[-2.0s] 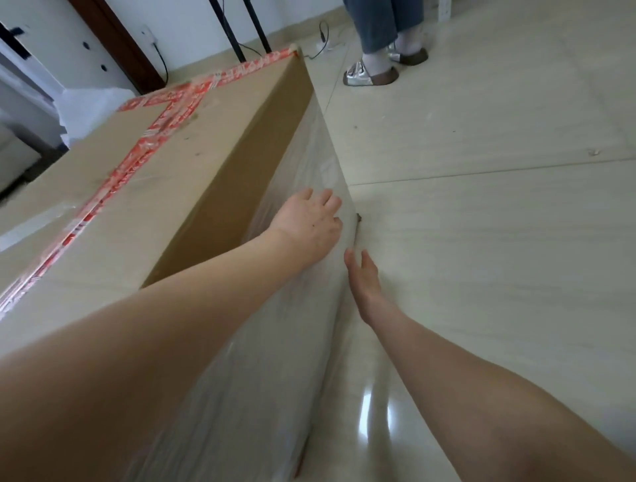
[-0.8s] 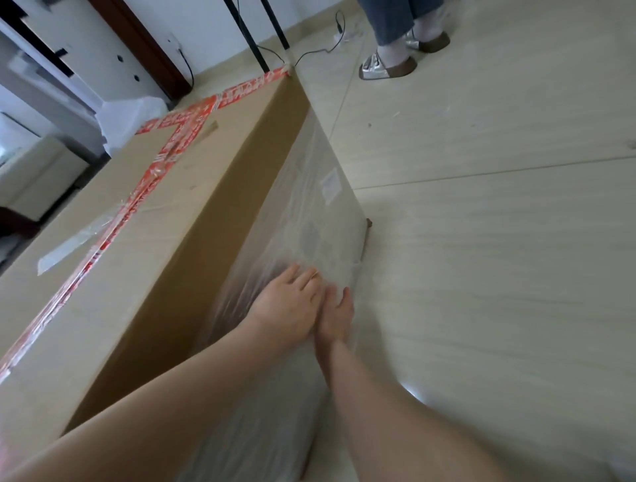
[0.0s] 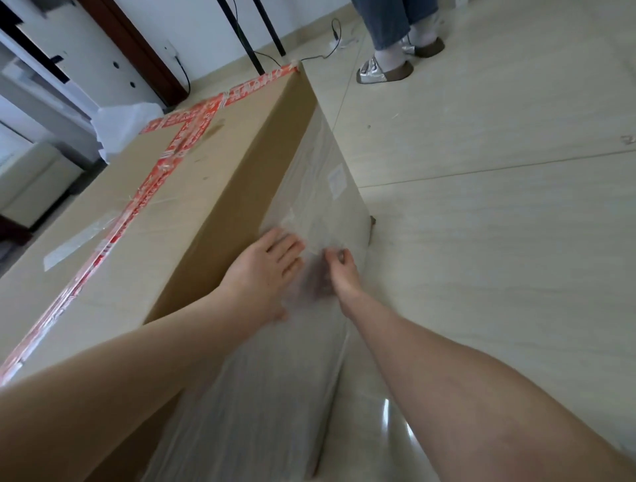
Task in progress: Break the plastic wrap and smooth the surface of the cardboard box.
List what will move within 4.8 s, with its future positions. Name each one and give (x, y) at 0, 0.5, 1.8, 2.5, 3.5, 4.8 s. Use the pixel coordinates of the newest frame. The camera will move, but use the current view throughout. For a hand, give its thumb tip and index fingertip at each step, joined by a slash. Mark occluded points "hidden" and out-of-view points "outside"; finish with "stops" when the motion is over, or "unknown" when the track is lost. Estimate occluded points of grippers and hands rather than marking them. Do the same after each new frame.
clear plastic stretch wrap: (281, 318) (274, 321) (294, 295) (290, 305) (287, 311) (284, 316)
left hand: (292, 305)/(307, 251) (270, 308)/(303, 242) (310, 272)/(325, 227) (324, 264)/(338, 233) (315, 256)/(330, 221) (305, 293)/(318, 236)
right hand: (318, 248)/(322, 255) (324, 260)/(336, 265) (348, 222)/(355, 233) (357, 257)/(364, 256) (356, 244)/(366, 243) (322, 248)/(339, 241)

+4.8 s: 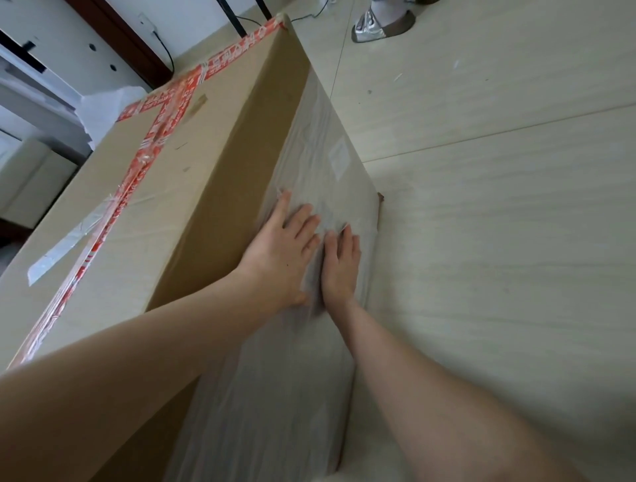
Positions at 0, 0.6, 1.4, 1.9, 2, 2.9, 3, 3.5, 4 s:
clear plastic stretch wrap: (293, 313) (297, 303) (299, 302) (296, 309) stops
left hand: (314, 289)/(324, 223) (313, 285)/(324, 214) (318, 274)/(331, 216) (327, 253)/(339, 207) (323, 253)/(337, 210) (320, 229)/(326, 178) (319, 242)/(324, 187) (313, 250)/(313, 186) (321, 216)/(320, 159)
right hand: (329, 234)/(347, 225) (354, 192)/(360, 195) (360, 205)/(365, 215) (381, 204)/(391, 209) (364, 215)/(375, 214) (361, 175)/(377, 182) (347, 184)/(365, 186) (326, 188)/(346, 187) (362, 169)/(374, 177)

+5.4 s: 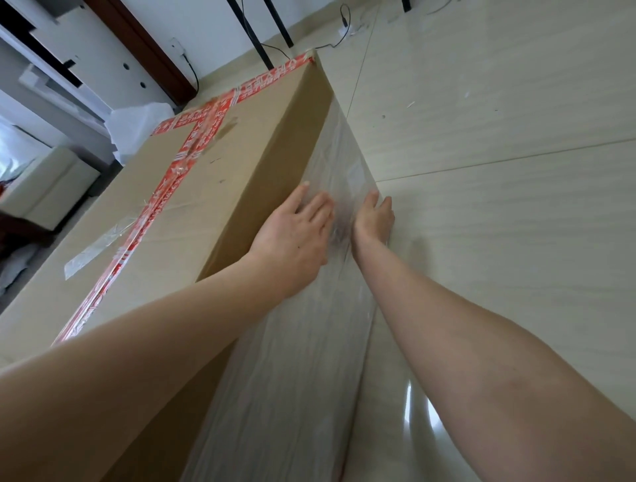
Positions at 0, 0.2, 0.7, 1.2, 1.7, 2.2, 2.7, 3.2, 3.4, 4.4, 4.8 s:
clear plastic stretch wrap: (305, 323) (304, 323) (303, 325) (303, 323) (301, 329) (306, 314) (307, 311) (309, 301) (309, 300) (310, 302) (308, 310)
left hand: (331, 249)/(338, 200) (325, 273)/(334, 224) (328, 240)/(331, 189) (319, 245)/(320, 192) (333, 289)/(337, 226) (329, 259)/(330, 197) (353, 268)/(361, 217) (344, 264)/(351, 218) (349, 257)/(355, 209) (335, 245)/(338, 190) (338, 254)/(340, 193)
right hand: (376, 192)/(387, 198) (356, 206)/(372, 208) (366, 188)/(378, 199) (341, 203)/(359, 205) (338, 229)/(357, 222) (340, 195)/(358, 196) (386, 215)/(396, 226) (366, 199)/(374, 204) (392, 207)/(401, 219) (370, 181)/(382, 189) (356, 217)/(374, 216)

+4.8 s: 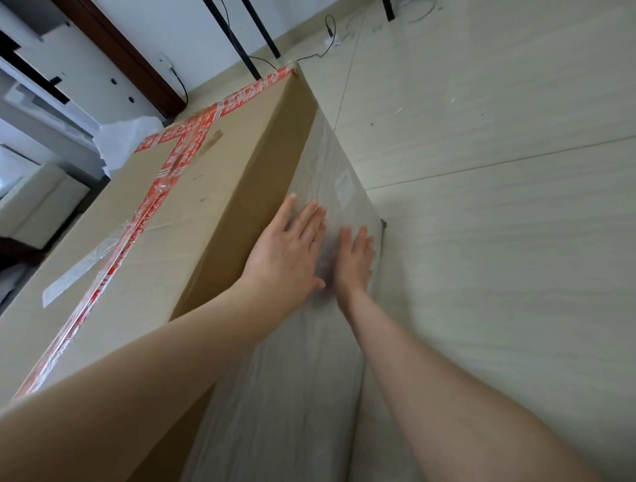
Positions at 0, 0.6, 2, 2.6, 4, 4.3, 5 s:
left hand: (327, 270)/(327, 207) (315, 271)/(316, 208) (317, 274)/(322, 215) (309, 286)/(317, 230) (319, 267)/(320, 209) (329, 247)/(333, 195) (310, 266)/(315, 211)
right hand: (346, 229)/(364, 226) (317, 213)/(338, 203) (346, 196)/(359, 202) (356, 221)/(369, 226) (334, 216)/(352, 214) (374, 204)/(391, 211) (324, 216)/(347, 215)

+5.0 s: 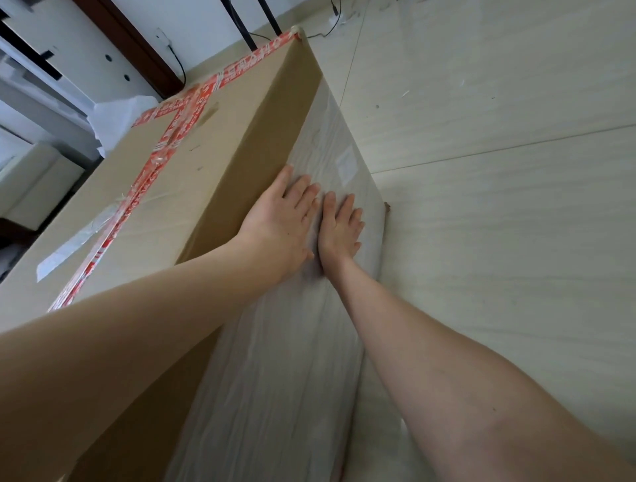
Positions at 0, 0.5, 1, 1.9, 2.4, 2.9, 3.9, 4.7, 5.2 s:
left hand: (316, 244)/(323, 187) (320, 246)/(325, 189) (353, 247)/(358, 191) (336, 259)/(341, 204) (354, 229)/(353, 176) (353, 252)/(356, 198) (345, 251)/(347, 201) (331, 247)/(333, 188) (335, 243)/(335, 187)
right hand: (330, 195)/(353, 195) (341, 180)/(357, 189) (389, 191)/(403, 200) (358, 200)/(371, 206) (390, 190)/(401, 199) (378, 216)/(390, 220) (372, 192)/(380, 202) (346, 200)/(363, 201) (350, 192)/(364, 198)

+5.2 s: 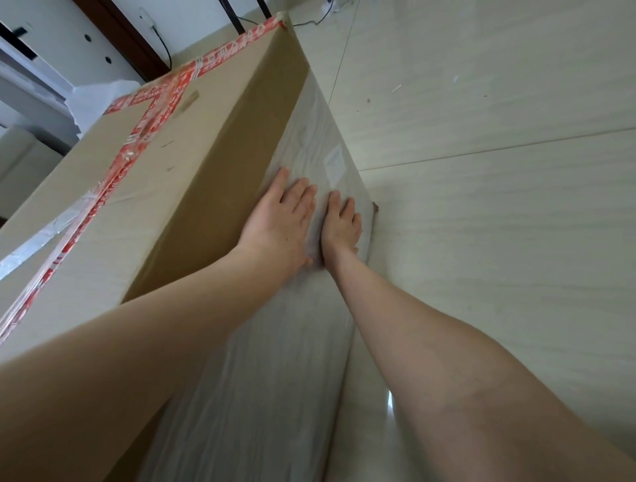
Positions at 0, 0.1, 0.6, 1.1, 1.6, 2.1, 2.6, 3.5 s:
clear plastic stretch wrap: (281, 313) (281, 312) (278, 317) (275, 318) (279, 321) (270, 324) (277, 319) (274, 321)
left hand: (317, 249)/(318, 188) (319, 238)/(320, 182) (314, 243)/(314, 175) (303, 244)/(303, 173) (313, 214)/(311, 147) (298, 252)/(300, 185) (313, 233)/(313, 166) (308, 278)/(310, 199)
right hand: (335, 193)/(350, 198) (339, 180)/(351, 193) (327, 187)/(349, 186) (311, 187)/(335, 187) (341, 158)/(361, 168) (306, 186)/(331, 188) (320, 172)/(339, 181) (326, 210)/(346, 215)

